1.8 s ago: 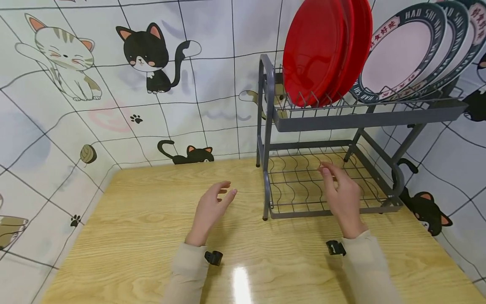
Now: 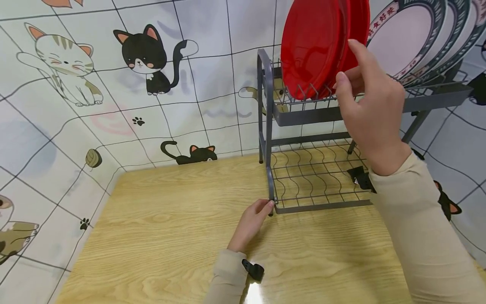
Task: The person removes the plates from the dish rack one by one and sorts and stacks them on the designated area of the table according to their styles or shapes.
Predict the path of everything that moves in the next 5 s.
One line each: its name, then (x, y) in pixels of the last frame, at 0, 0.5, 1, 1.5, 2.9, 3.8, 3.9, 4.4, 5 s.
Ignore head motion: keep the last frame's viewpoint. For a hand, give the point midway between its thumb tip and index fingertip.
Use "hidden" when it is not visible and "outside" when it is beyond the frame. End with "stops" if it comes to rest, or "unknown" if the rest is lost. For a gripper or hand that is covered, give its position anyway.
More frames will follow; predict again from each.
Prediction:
red plastic plate: (311, 46) (311, 46) (308, 44) (308, 44) (323, 25) (340, 37) (339, 44) (340, 77) (331, 105)
right hand: (348, 59) (332, 44) (329, 34) (335, 38) (361, 9) (382, 54) (378, 68) (371, 125) (356, 149)

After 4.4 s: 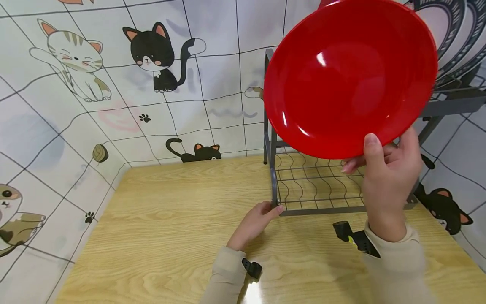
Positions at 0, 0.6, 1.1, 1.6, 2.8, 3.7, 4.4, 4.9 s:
red plastic plate: (350, 78) (340, 107) (320, 118) (314, 121) (297, 133) (270, 158) (258, 161) (250, 162)
left hand: (283, 208) (283, 208) (281, 207) (280, 206) (255, 193) (230, 178) (226, 175) (216, 171)
right hand: (381, 128) (364, 153) (348, 158) (344, 161) (333, 161) (315, 166) (304, 165) (294, 170)

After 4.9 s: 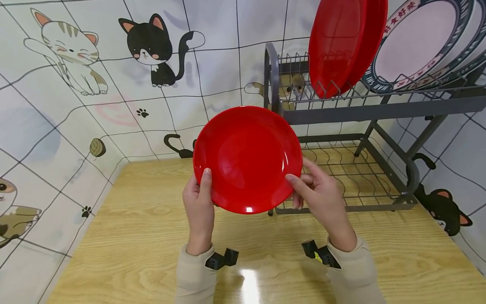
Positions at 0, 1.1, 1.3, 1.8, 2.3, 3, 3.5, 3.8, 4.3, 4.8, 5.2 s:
red plastic plate: (248, 160) (239, 162) (233, 159) (224, 156) (227, 162) (230, 172) (230, 176) (233, 179) (234, 179) stops
red plastic plate: (338, 45) (338, 45) (338, 45) (338, 45) (338, 45) (338, 45) (338, 45) (338, 45) (329, 44) (327, 48) (331, 45)
left hand: (213, 168) (206, 167) (201, 166) (198, 167) (203, 173) (211, 183) (215, 187) (218, 188) (221, 189) (225, 191) (226, 191)
right hand: (292, 168) (285, 169) (287, 170) (303, 164) (338, 134) (388, 48) (366, 38) (360, 42) (354, 50) (357, 53) (364, 49)

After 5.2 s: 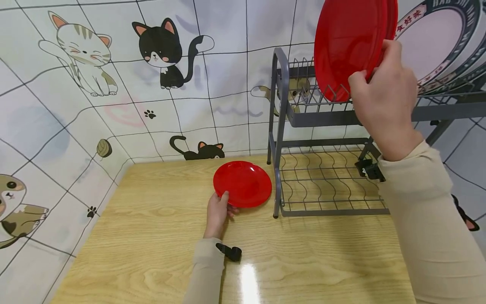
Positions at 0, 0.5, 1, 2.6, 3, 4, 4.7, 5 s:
red plastic plate: (351, 46) (357, 41) (363, 35) (391, 18) (397, 15) (369, 82) (341, 121) (327, 129)
left hand: (232, 193) (234, 197) (229, 199) (227, 195) (225, 195) (220, 179) (225, 171) (232, 172)
right hand: (374, 54) (377, 54) (381, 53) (400, 60) (403, 64) (365, 139) (345, 170) (337, 174)

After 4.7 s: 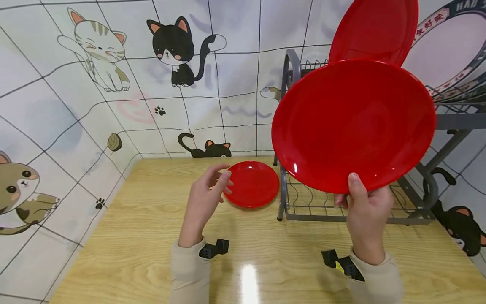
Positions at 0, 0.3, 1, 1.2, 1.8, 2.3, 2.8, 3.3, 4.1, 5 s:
red plastic plate: (353, 126) (338, 133) (297, 153) (291, 157) (283, 163) (283, 163) (275, 165) (269, 164) (262, 162) (244, 154)
left hand: (232, 171) (239, 172) (245, 177) (246, 182) (247, 184) (249, 185) (243, 184) (238, 181) (231, 178) (217, 173)
right hand: (355, 176) (347, 179) (325, 187) (321, 189) (315, 189) (314, 188) (307, 190) (302, 193) (303, 188) (339, 171)

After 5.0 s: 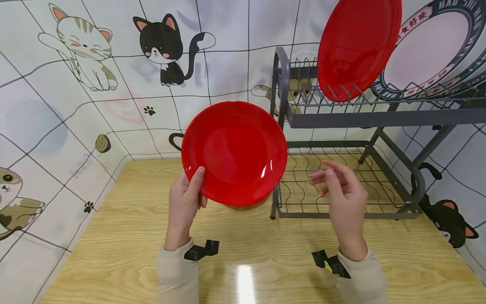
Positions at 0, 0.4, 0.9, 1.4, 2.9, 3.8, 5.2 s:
red plastic plate: (235, 153) (221, 147) (217, 150) (220, 156) (236, 179) (238, 180) (242, 182)
left hand: (207, 173) (199, 168) (201, 168) (210, 174) (225, 191) stops
right hand: (329, 168) (368, 159) (387, 129) (405, 88) (380, 51) (379, 54) (385, 49)

